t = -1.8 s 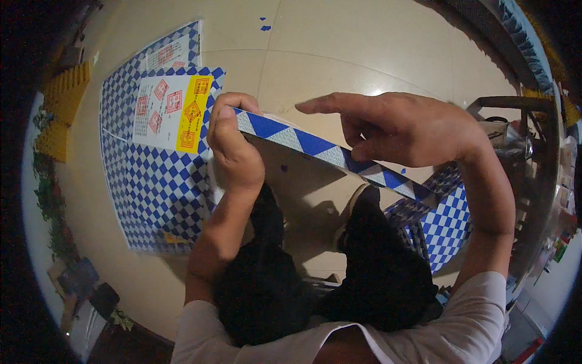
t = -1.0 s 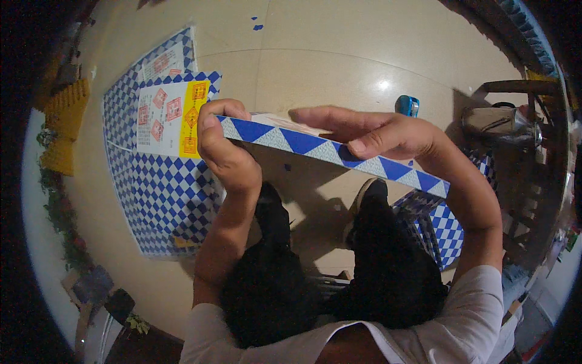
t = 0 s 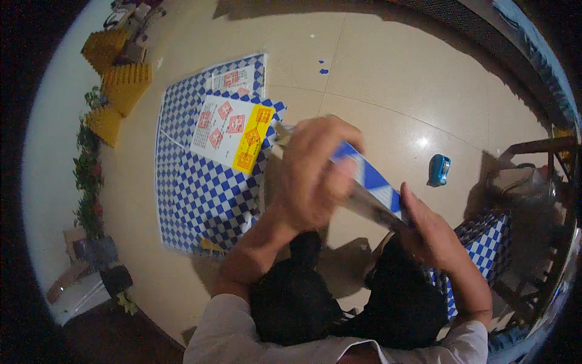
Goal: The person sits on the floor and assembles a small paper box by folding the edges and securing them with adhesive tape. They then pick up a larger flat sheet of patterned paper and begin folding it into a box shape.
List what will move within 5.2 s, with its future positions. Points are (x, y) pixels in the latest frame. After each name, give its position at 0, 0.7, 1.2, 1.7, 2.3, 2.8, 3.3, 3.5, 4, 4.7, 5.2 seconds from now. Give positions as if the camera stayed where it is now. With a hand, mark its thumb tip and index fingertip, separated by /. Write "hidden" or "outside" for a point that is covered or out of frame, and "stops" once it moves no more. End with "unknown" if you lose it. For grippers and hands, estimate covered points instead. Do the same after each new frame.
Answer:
folded blue-and-white checkered paper box: (364, 182) (338, 154) (347, 160) (343, 162) (345, 163) (349, 163) (353, 164) (356, 164) (353, 164) (348, 160) (346, 160)
left hand: (346, 158)/(351, 146) (398, 197)/(410, 176) (397, 195)/(408, 177) (396, 201)/(406, 176) (392, 197)/(399, 188) (388, 198)/(395, 192) (388, 195)/(393, 190) (389, 195)/(394, 190) (387, 194)/(393, 189) (393, 194)/(397, 188) (396, 195)/(397, 188)
right hand: (404, 232)/(398, 184) (379, 195)/(383, 175) (390, 197)/(393, 178) (397, 193)/(401, 177) (401, 191)/(403, 190) (444, 178)/(446, 176) (440, 176)/(439, 179) (443, 178)/(439, 179) (436, 185)/(432, 187) (415, 193)/(413, 192) (416, 191)/(416, 186)

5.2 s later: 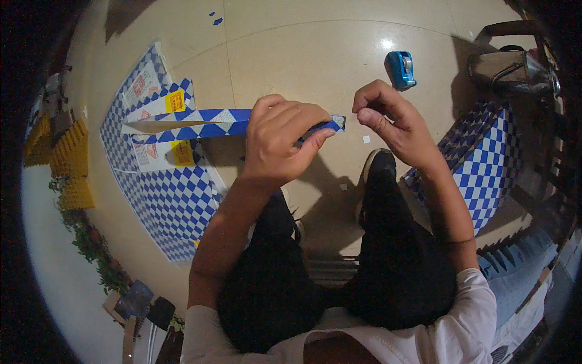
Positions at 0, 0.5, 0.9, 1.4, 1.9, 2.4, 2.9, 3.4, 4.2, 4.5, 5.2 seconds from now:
folded blue-and-white checkered paper box: (233, 123) (232, 124) (234, 124) (228, 121) (209, 124) (252, 135) (248, 167) (214, 177) (215, 191) (222, 193) (183, 236)
left hand: (329, 132)/(325, 122) (328, 133)/(323, 118) (329, 136)/(325, 118) (332, 135)/(338, 116) (321, 135)/(312, 101) (180, 143)/(173, 140) (221, 185)/(208, 169) (214, 178)/(187, 173) (216, 187)/(197, 185) (201, 180)/(200, 180) (147, 244)/(127, 226)
right hand: (357, 116)/(356, 108) (346, 124)/(336, 87) (342, 123)/(334, 97) (349, 119)/(340, 105) (339, 130)/(328, 96) (398, 144)/(391, 124) (329, 155)/(289, 134) (243, 182)/(208, 161) (246, 195)/(219, 187) (246, 199)/(228, 183) (264, 212)/(259, 194)

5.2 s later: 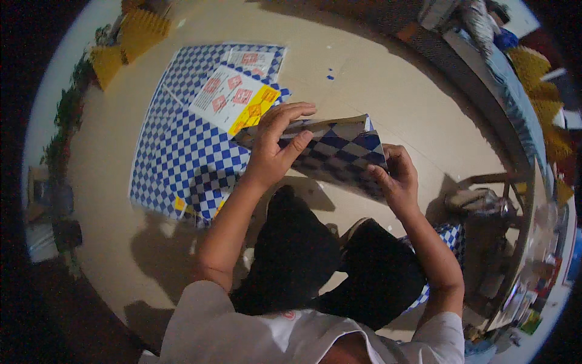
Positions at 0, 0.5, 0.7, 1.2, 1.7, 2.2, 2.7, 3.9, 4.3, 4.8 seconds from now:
folded blue-and-white checkered paper box: (323, 150) (334, 178) (324, 203) (316, 213) (320, 219) (321, 217) (321, 217) (316, 208) stops
left hand: (309, 131)/(310, 113) (379, 180)/(380, 171) (365, 215)/(368, 209) (374, 229)/(378, 222) (375, 228)/(379, 225) (374, 228)/(378, 223) (371, 222)/(378, 219) (368, 222)/(372, 215) stops
right hand: (369, 170)/(380, 159) (374, 200)/(383, 195) (361, 220)/(368, 216) (359, 230)/(363, 223) (381, 232)/(386, 230) (382, 230)/(387, 228) (382, 227)/(385, 223) (378, 220)/(381, 215) (378, 225)/(378, 219) (379, 227)/(382, 221)

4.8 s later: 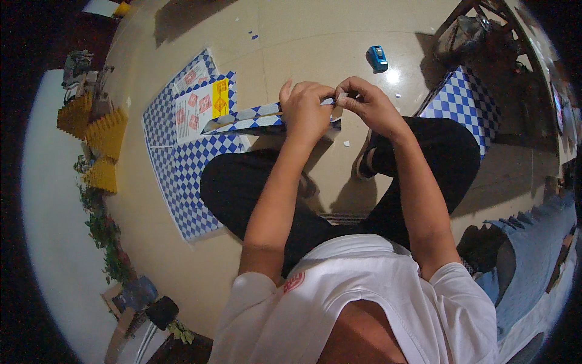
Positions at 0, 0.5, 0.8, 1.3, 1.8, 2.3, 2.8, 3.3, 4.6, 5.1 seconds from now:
folded blue-and-white checkered paper box: (275, 118) (277, 117) (275, 123) (287, 130) (321, 142) (334, 140) (332, 140) (325, 152) (323, 150) (321, 154)
left hand: (334, 102)/(333, 95) (337, 107)/(336, 96) (337, 117)/(335, 98) (275, 125)/(243, 103) (276, 114)/(240, 96) (289, 119)/(261, 94) (277, 122)/(267, 99) (270, 103)/(264, 96) (269, 96)/(265, 94) (271, 103)/(263, 100)
right hand: (340, 98)/(340, 92) (344, 106)/(333, 92) (343, 120)/(337, 98) (339, 112)/(327, 100) (367, 109)/(354, 88) (289, 99)/(277, 90) (289, 97)/(288, 91) (278, 91)/(281, 86) (275, 95)/(280, 91) (268, 99)/(268, 94)

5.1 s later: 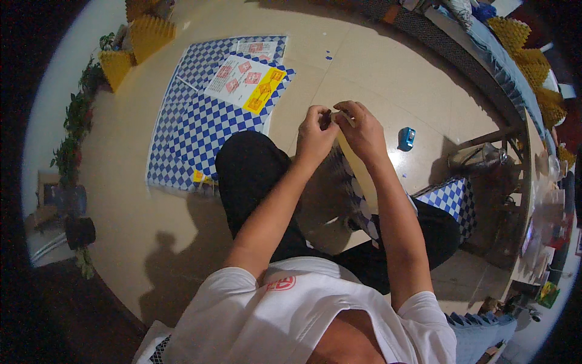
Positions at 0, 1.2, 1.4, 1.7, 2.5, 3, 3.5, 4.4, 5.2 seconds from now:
folded blue-and-white checkered paper box: (346, 182) (343, 182) (343, 183) (341, 184) (344, 181) (349, 174) (331, 160) (322, 168) (329, 167)
left hand: (333, 120)/(328, 113) (329, 118)/(326, 117) (330, 118)/(326, 114) (325, 117)/(326, 114) (330, 111)/(332, 112) (324, 104)/(324, 106) (279, 94)/(280, 94) (278, 97)/(278, 95) (287, 98)/(291, 95)
right hand: (340, 116)/(341, 112) (333, 117)/(334, 111) (335, 116)/(335, 110) (342, 122)/(338, 115) (351, 152)/(348, 133) (380, 216)/(375, 202) (370, 218)/(375, 198) (357, 217)/(361, 205) (361, 225)/(366, 210)

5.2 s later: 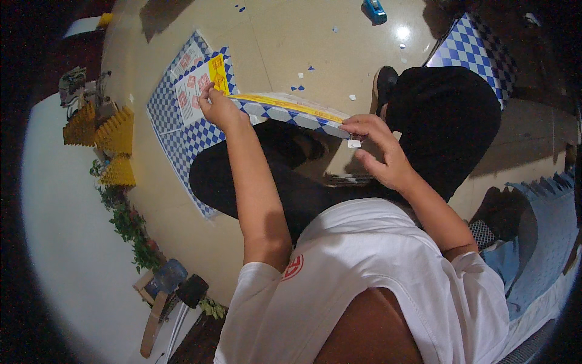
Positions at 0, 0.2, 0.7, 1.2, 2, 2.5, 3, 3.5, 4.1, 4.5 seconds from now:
folded blue-and-white checkered paper box: (286, 114) (290, 114) (285, 126) (304, 112) (317, 108) (328, 132) (318, 127) (317, 124) (320, 124) (325, 123)
left hand: (212, 90)/(213, 84) (210, 88)/(211, 82) (225, 100)/(224, 98) (250, 85)/(254, 81) (242, 70)/(255, 72) (240, 69)/(254, 68) (251, 66)/(262, 65) (247, 75)/(259, 66) (258, 63)/(268, 64) (260, 60)/(270, 65)
right hand: (356, 150)/(347, 131) (345, 142)/(347, 119) (291, 143)/(287, 111) (265, 112)/(270, 93) (318, 89)/(313, 81) (346, 125)/(342, 114) (316, 113)/(309, 101) (293, 96)/(297, 89) (302, 94)/(303, 90) (325, 111)/(325, 104)

